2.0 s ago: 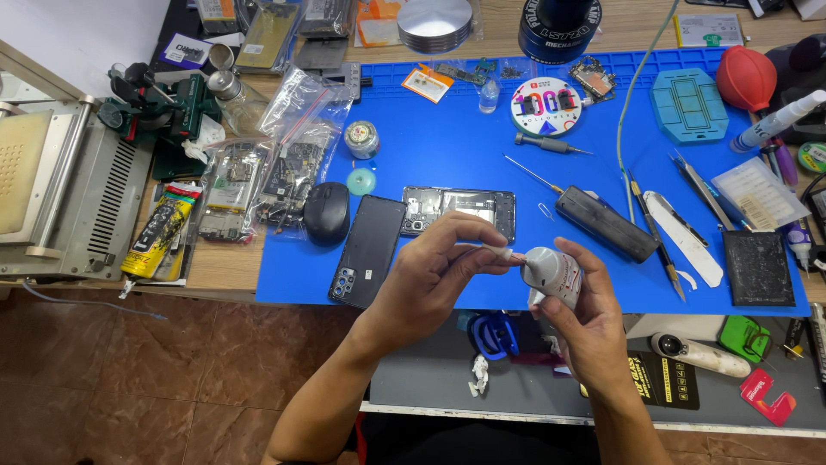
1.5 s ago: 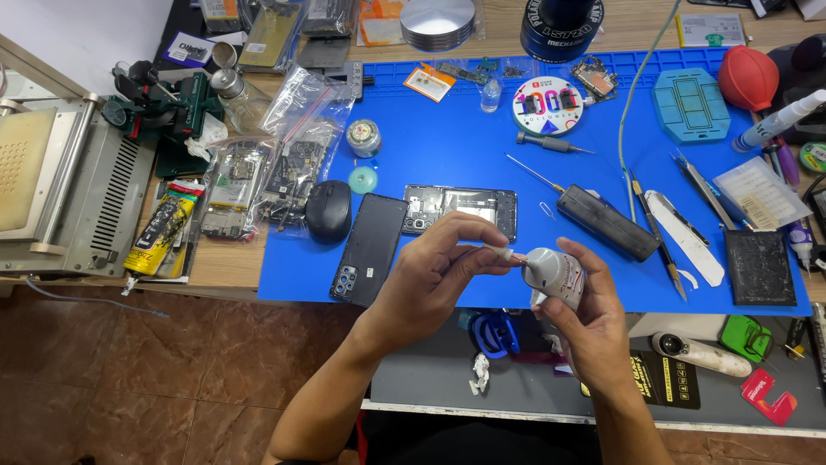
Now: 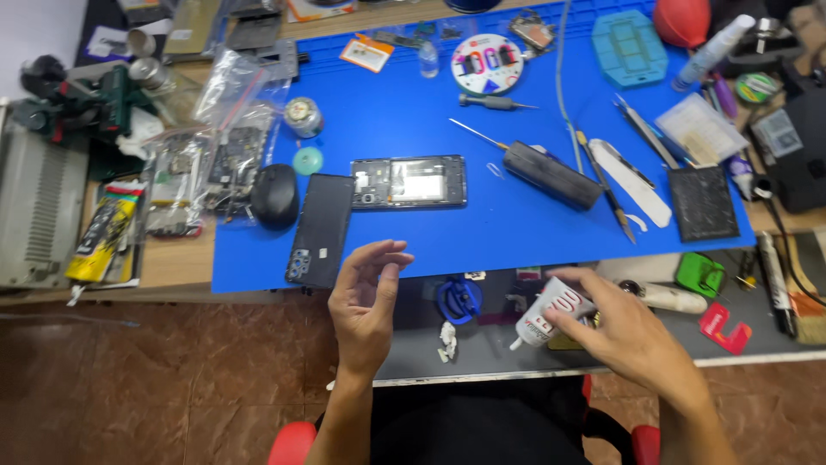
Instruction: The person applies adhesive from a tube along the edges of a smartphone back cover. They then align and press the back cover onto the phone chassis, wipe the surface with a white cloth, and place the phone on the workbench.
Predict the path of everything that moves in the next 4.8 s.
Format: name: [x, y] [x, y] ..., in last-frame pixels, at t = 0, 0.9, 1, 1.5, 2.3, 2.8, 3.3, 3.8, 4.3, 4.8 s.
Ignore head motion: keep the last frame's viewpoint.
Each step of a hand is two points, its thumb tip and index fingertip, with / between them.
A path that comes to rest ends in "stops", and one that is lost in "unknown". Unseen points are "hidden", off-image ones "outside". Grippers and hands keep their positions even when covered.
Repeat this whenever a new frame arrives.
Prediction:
B-7000 glue tube: [547, 313] [384, 318] stops
black phone back cover: [320, 230] [320, 230] [320, 230] [317, 238] [414, 347] [424, 326] [386, 318] [394, 323] [396, 322] [375, 309]
left hand: [392, 268]/[393, 247] [334, 292]/[242, 295] [334, 289]/[241, 294] [329, 294]/[235, 293] [289, 380]/[257, 265] [276, 341]/[317, 219] [311, 305]/[384, 251] [328, 303]/[400, 256] [334, 297]/[399, 257] [306, 281]/[399, 263]
right hand: [549, 312]/[551, 279] [505, 278]/[508, 283] [499, 282]/[500, 282] [497, 280]/[497, 280] [471, 254]/[416, 302] [458, 290]/[388, 315] [446, 255]/[431, 276] [414, 243]/[410, 240] [407, 241]/[409, 249] [482, 204]/[493, 229]

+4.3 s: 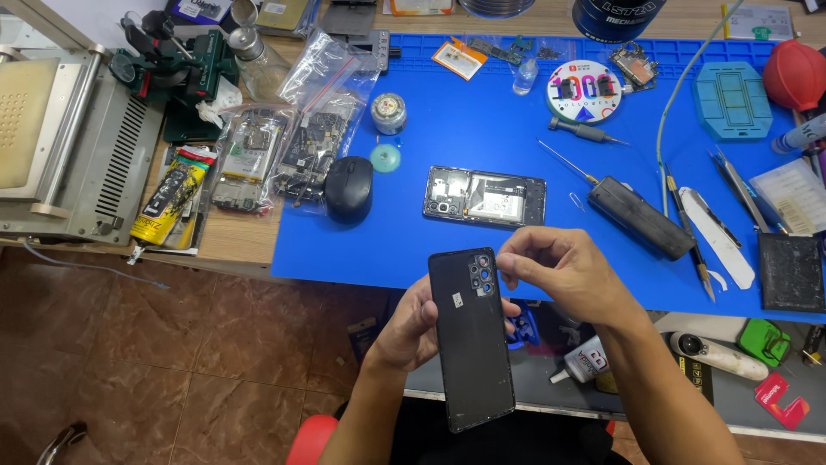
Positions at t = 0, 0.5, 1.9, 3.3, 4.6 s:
black phone back cover: [471, 338] [441, 320] [535, 209] [568, 180] [416, 201]
black rotary tool with needle tip: [640, 218] [640, 218] [640, 218] [640, 218] [736, 122]
left hand: [429, 306]/[487, 274] [386, 280]/[478, 279] [349, 244]/[387, 189] [291, 221]/[289, 199] [405, 216]/[437, 170]
right hand: [497, 260]/[494, 267] [582, 236]/[587, 263] [574, 272]/[540, 229] [626, 229]/[583, 218] [707, 132]/[744, 149]

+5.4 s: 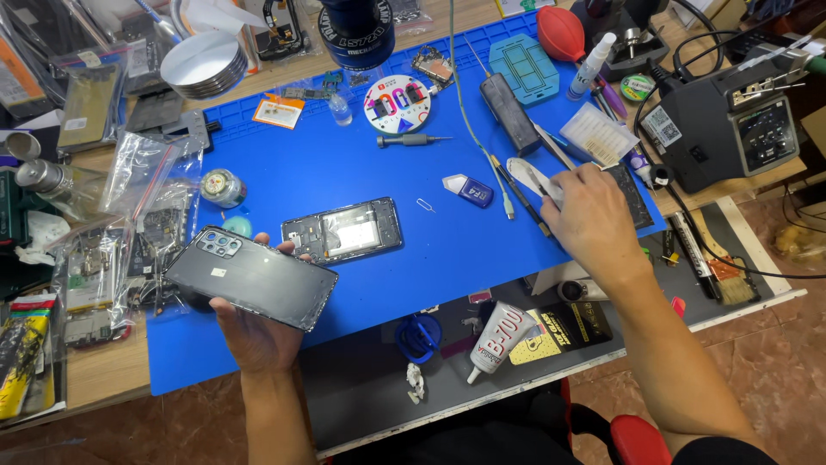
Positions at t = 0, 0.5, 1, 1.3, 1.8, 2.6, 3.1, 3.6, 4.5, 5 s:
B-7000 glue tube: [499, 338] [499, 338] [499, 338] [499, 338] [499, 338] [499, 338] [495, 332] [572, 302] [531, 340] [489, 377]
black phone back cover: [254, 278] [277, 275] [298, 258] [309, 195] [298, 178] stops
small round green spool: [237, 227] [237, 227] [237, 227] [237, 227] [237, 227] [303, 253] [456, 349] stops
crumpled white tissue: [414, 382] [414, 382] [414, 382] [414, 382] [414, 382] [414, 382] [409, 378] [514, 335] [494, 344] [481, 350]
flat white blade packet: [534, 181] [542, 196] stops
left hand: [209, 303]/[259, 235] [259, 309]/[275, 237] [285, 298]/[283, 229] [295, 293]/[271, 238] [258, 299]/[257, 279] [198, 324]/[177, 322] [415, 381]/[413, 373] [498, 356]/[518, 333] [503, 375]/[555, 323] [363, 337]/[381, 306]
right hand: [548, 199]/[557, 181] [485, 221]/[493, 161] [338, 305]/[310, 188] [343, 230]/[317, 124] [325, 204]/[300, 115] [308, 281]/[283, 252] [491, 374]/[482, 320] [575, 339]/[573, 289] [484, 428]/[479, 358] [405, 197]/[428, 230]

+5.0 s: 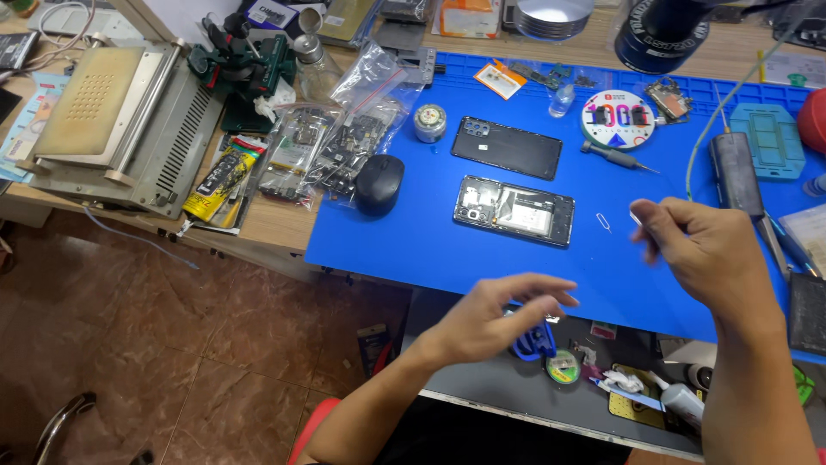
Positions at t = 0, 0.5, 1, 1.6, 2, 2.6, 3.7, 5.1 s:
empty clear zip bag: [374, 78] [374, 78] [374, 78] [356, 75] [363, 36] [358, 157] [382, 41] [391, 39]
zip bag of dark phone parts: [352, 146] [352, 146] [352, 146] [352, 146] [352, 146] [352, 146] [352, 146] [322, 128]
left hand: [552, 306]/[575, 288] [432, 192]/[440, 177] [431, 198]/[438, 185] [429, 198]/[439, 189] [363, 160]/[299, 136] [359, 155]/[353, 135] [321, 184]/[313, 167] [362, 172]/[290, 140]
right hand: [638, 203]/[636, 244] [552, 177]/[558, 135] [430, 143]/[420, 84] [378, 74]/[338, 45] [381, 54]/[384, 43] [379, 187]/[365, 153] [372, 73]/[382, 62] [342, 67]/[346, 66]

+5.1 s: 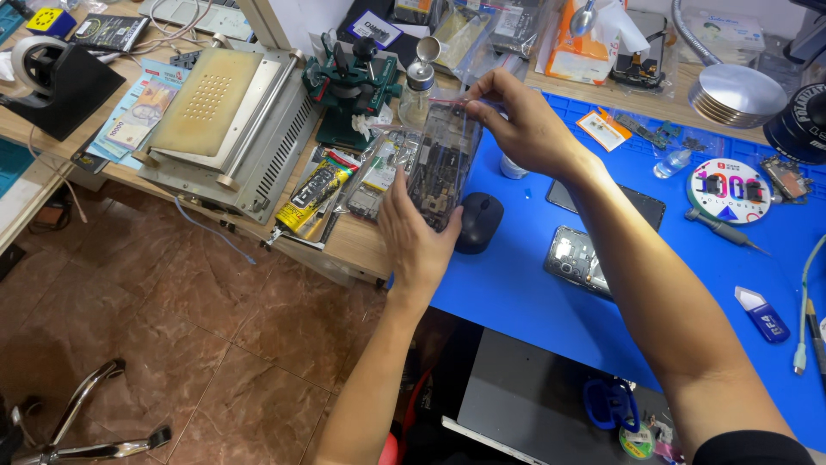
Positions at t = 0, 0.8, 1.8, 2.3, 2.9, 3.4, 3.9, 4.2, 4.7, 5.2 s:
black phone back cover: [619, 207] [619, 207] [630, 205] [648, 209] [656, 273] [671, 331] [656, 277] [638, 273] stops
zip bag of dark phone parts: [436, 161] [443, 185] stops
left hand: [459, 207]/[399, 168] [468, 207]/[458, 178] [534, 233]/[531, 208] [547, 229]/[541, 203] [604, 301]/[620, 205] [568, 364]/[647, 234] [578, 289]/[596, 197] [557, 282]/[582, 200] [559, 278]/[582, 206] [557, 276]/[582, 207]
right hand: [470, 106]/[473, 105] [659, 210]/[667, 169] [631, 236]/[645, 168] [650, 238]/[676, 166] [821, 245]/[696, 241] [733, 348]/[645, 325] [668, 313]/[676, 267] [651, 306]/[656, 263] [645, 310]/[651, 265] [646, 311]/[651, 265]

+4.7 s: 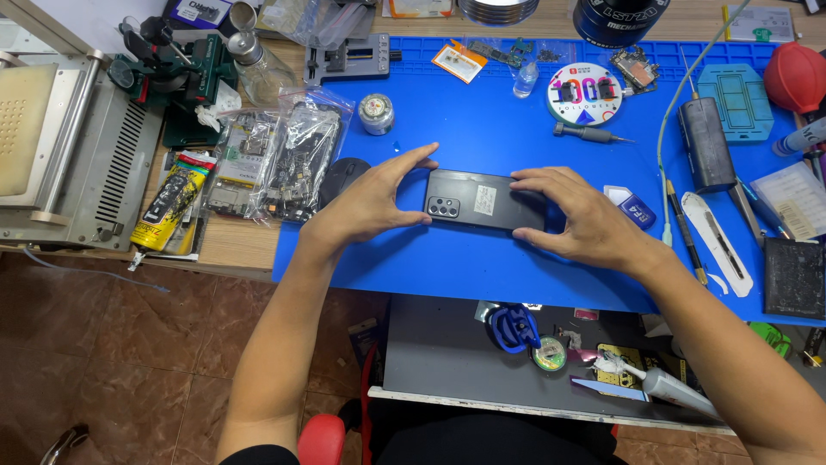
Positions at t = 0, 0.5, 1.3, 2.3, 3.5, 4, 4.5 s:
black phone back cover: [485, 201] [487, 202] [486, 202] [487, 202] [496, 203] [508, 204] [514, 208]
left hand: [431, 224]/[437, 146] [431, 223]/[438, 147] [443, 229]/[449, 173] [443, 228]/[449, 174] [481, 227]/[488, 181] [497, 225]/[500, 181] [501, 230]/[509, 188]
right hand: [517, 233]/[512, 188] [520, 234]/[513, 187] [519, 235]/[515, 191] [525, 231]/[522, 197] [521, 231]/[527, 202] [524, 228]/[525, 208] [524, 230]/[531, 202]

